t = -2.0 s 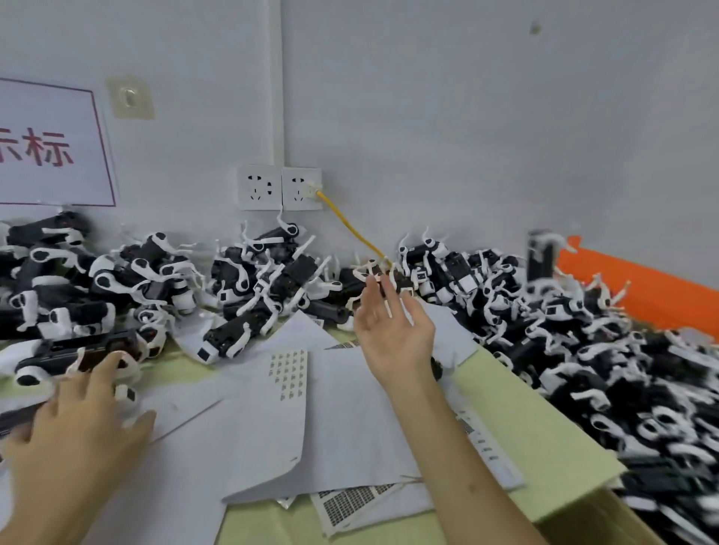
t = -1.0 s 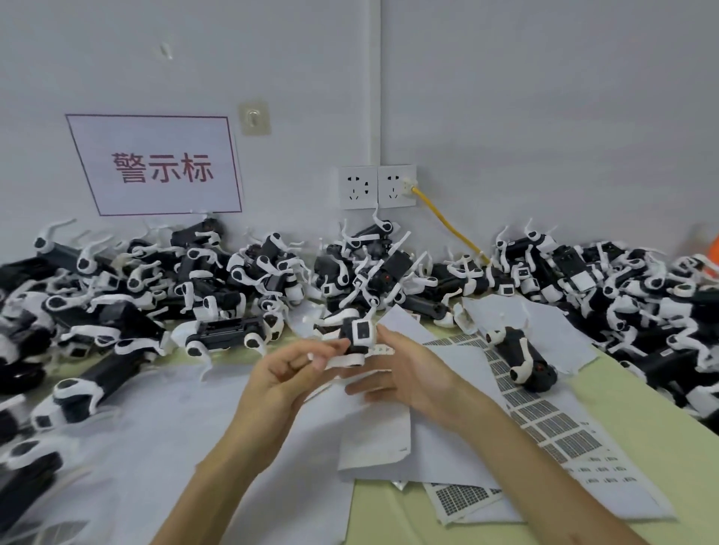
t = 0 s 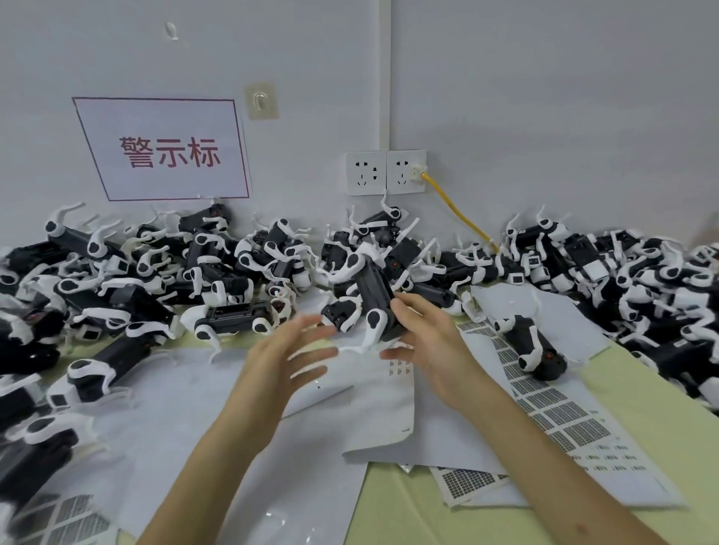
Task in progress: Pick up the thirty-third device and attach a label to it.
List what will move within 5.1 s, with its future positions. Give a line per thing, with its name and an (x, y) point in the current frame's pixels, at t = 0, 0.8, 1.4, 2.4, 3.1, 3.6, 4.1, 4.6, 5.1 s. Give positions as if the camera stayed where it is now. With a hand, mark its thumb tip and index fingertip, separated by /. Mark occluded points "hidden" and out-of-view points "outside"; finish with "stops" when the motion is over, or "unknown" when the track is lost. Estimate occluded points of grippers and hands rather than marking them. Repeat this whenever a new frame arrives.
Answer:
black and white robot dog toy: (375, 297) (301, 338) (310, 352) (278, 339) stops
white sheet of small labels: (382, 399) (380, 390) (381, 369) (379, 407) (388, 412) (384, 404) (382, 417) stops
left hand: (305, 319)/(323, 319) (286, 334)/(300, 343) (313, 326)/(314, 340) (346, 346)/(359, 329) (363, 362)/(363, 355) (363, 364)/(368, 332) (346, 342)/(363, 331) (355, 351)/(375, 326) (357, 352)/(372, 330)
right hand: (389, 301)/(380, 304) (397, 352)/(400, 337) (391, 317)/(384, 307) (352, 344)/(351, 326) (376, 325)/(372, 332) (386, 317)/(380, 316) (375, 331)/(368, 310) (378, 326)/(376, 311) (374, 327)/(375, 326)

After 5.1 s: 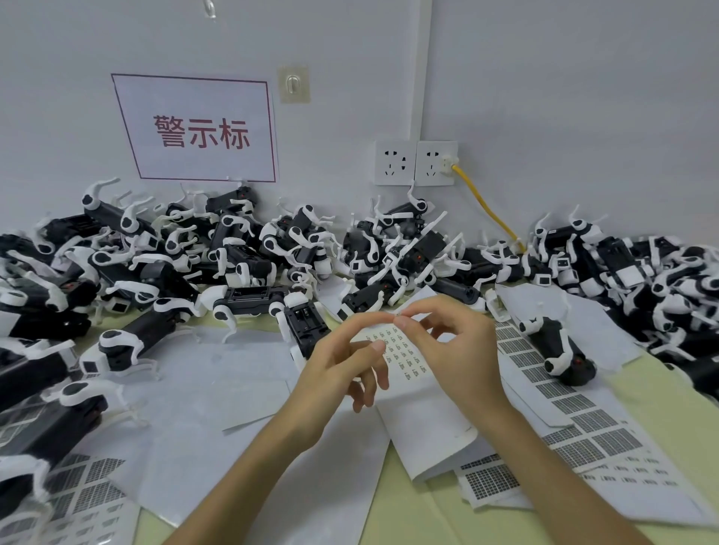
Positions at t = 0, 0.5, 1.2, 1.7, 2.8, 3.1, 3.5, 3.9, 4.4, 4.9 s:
black and white robot dog toy: (306, 324) (306, 326) (307, 318) (364, 335) (368, 342) (368, 343) (370, 345) (377, 353) stops
left hand: (383, 341)/(398, 320) (264, 345)/(295, 297) (330, 296)/(330, 318) (382, 355)/(381, 339) (393, 363)/(378, 334) (393, 366)/(379, 338) (398, 361)/(389, 340) (396, 366)/(401, 346) stops
right hand: (400, 317)/(401, 317) (401, 314)/(405, 321) (400, 316)/(400, 318) (386, 328)/(385, 330) (384, 331)/(384, 339) (384, 334)/(387, 346) (380, 332)/(393, 355) (382, 332)/(393, 352) stops

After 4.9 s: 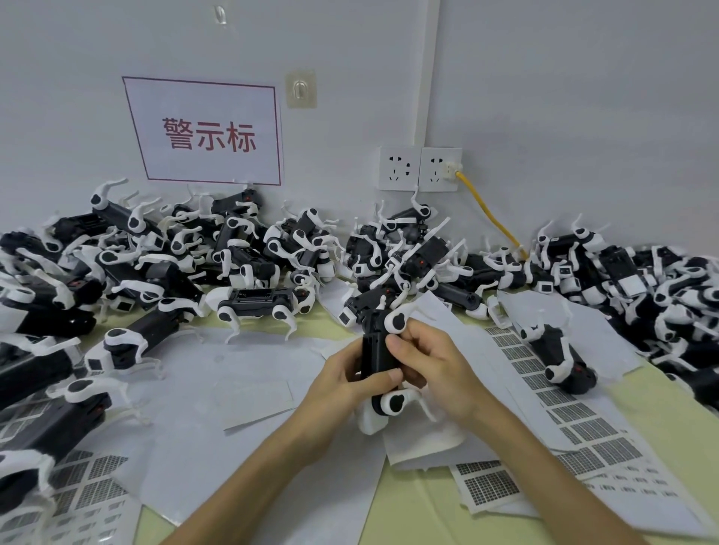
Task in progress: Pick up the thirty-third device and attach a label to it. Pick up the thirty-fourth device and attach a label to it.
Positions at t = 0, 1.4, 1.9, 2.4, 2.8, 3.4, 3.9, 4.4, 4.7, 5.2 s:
black and white robot dog toy: (381, 355) (459, 274) (670, 298) hidden hidden hidden hidden hidden hidden hidden
black and white robot dog toy: (257, 303) (257, 303) (257, 303) (249, 301) (243, 314) (371, 279) (303, 332) (313, 332) (315, 330) (300, 330)
white sheet of small labels: (420, 427) (420, 427) (420, 427) (420, 427) (420, 427) (420, 427) (420, 427) (391, 408) (390, 409) (384, 407)
left hand: (399, 370)/(403, 349) (316, 334)/(344, 341) (313, 336)/(336, 341) (292, 346)/(299, 345) (285, 347)/(301, 341) (322, 325)/(357, 324) (309, 312)/(336, 336) (325, 315)/(348, 351) (325, 314)/(335, 358) (308, 320)/(329, 341)
right hand: (386, 340)/(393, 358) (496, 281)/(476, 278) (445, 311)/(435, 297) (275, 322)/(284, 275) (281, 335)/(276, 296) (396, 299)/(411, 285) (399, 323)/(413, 305) (387, 353)/(403, 327) (372, 360)/(389, 334) (367, 381)/(378, 337)

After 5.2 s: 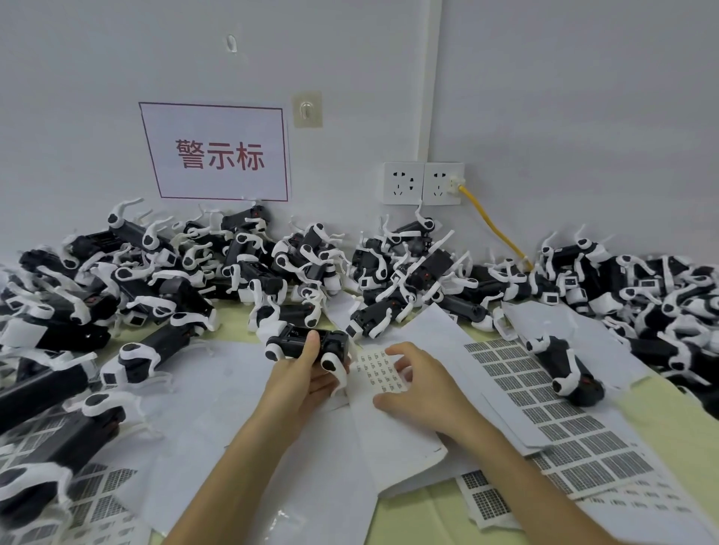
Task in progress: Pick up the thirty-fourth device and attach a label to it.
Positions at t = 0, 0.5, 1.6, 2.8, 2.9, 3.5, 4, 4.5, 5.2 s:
black and white robot dog toy: (308, 344) (311, 342) (329, 335) (329, 335) (329, 335) (329, 335) (329, 335) (329, 335) (339, 340)
white sheet of small labels: (391, 420) (411, 368) (383, 386) (379, 387) (380, 387) (389, 400) (401, 421) stops
left hand: (316, 333)/(336, 354) (332, 336)/(353, 350) (360, 347)/(374, 341) (366, 357)/(378, 342) (367, 358)/(378, 342) (358, 359)/(350, 326) (367, 347)/(384, 336) (372, 358)/(394, 334) (346, 354)/(343, 345)
right hand: (374, 394)/(385, 350) (411, 346)/(424, 309) (374, 351)/(376, 326) (380, 348)/(382, 335) (387, 342)/(386, 337) (405, 324)/(402, 325) (385, 341)/(383, 335) (393, 337)/(392, 332) (395, 335)/(399, 337)

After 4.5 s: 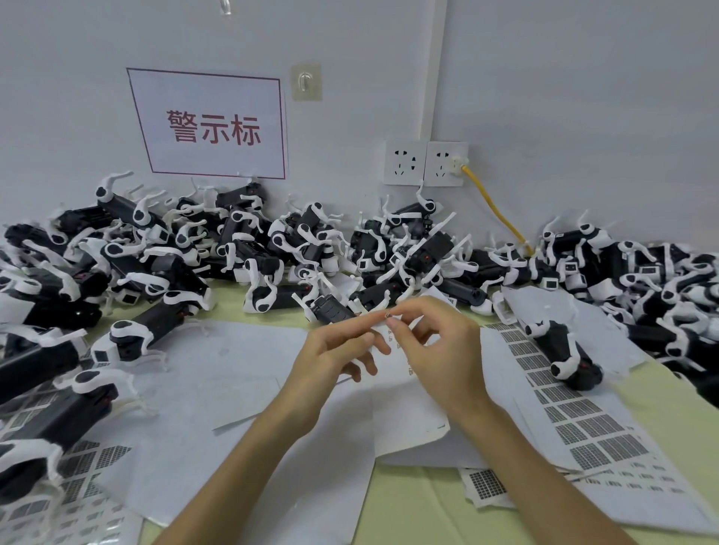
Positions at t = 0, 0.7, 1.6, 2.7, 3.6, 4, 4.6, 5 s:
black and white robot dog toy: (333, 310) (338, 320) (382, 317) (347, 328) (366, 328) stops
left hand: (371, 339)/(394, 315) (344, 335)/(341, 326) (388, 346)/(397, 343) (355, 315)/(368, 307) (377, 337)/(359, 286) (386, 340)/(360, 286) (392, 345)/(365, 286) (391, 348)/(363, 287)
right hand: (393, 319)/(392, 313) (395, 316)/(399, 318) (392, 323)/(407, 294) (412, 306)/(408, 301) (380, 317)/(382, 329) stops

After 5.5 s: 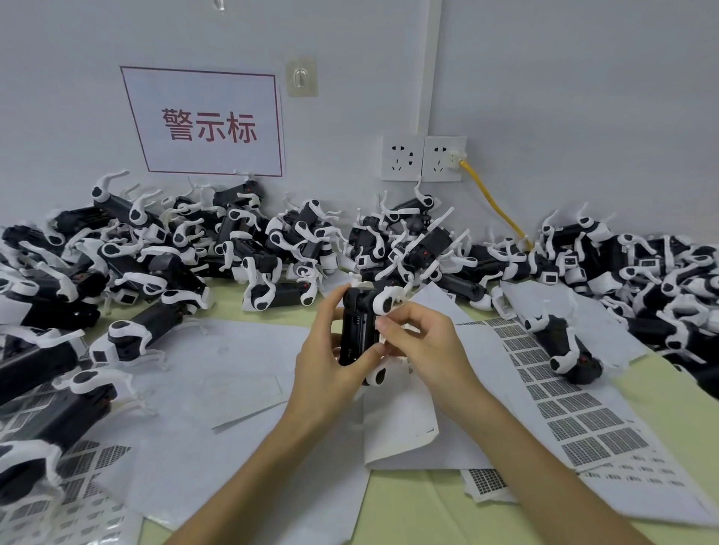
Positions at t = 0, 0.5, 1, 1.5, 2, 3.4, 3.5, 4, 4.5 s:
black and white robot dog toy: (359, 327) (367, 325) (374, 330) (373, 329) (371, 330) (344, 333) (353, 338) (426, 299) hidden
left hand: (389, 345)/(359, 284) (378, 340)/(361, 286) (385, 349)/(371, 289) (381, 345)/(366, 289) (379, 344)/(367, 291) (338, 312)/(362, 311) (351, 317)/(380, 328) (324, 308)/(352, 317) (329, 321)/(350, 324)
right hand: (376, 319)/(380, 331) (372, 314)/(386, 343) (384, 317)/(400, 341) (384, 314)/(400, 345) (383, 313)/(395, 341) (418, 298)/(428, 323) (421, 299)/(417, 298) (456, 287)/(454, 285) (520, 261)/(504, 249)

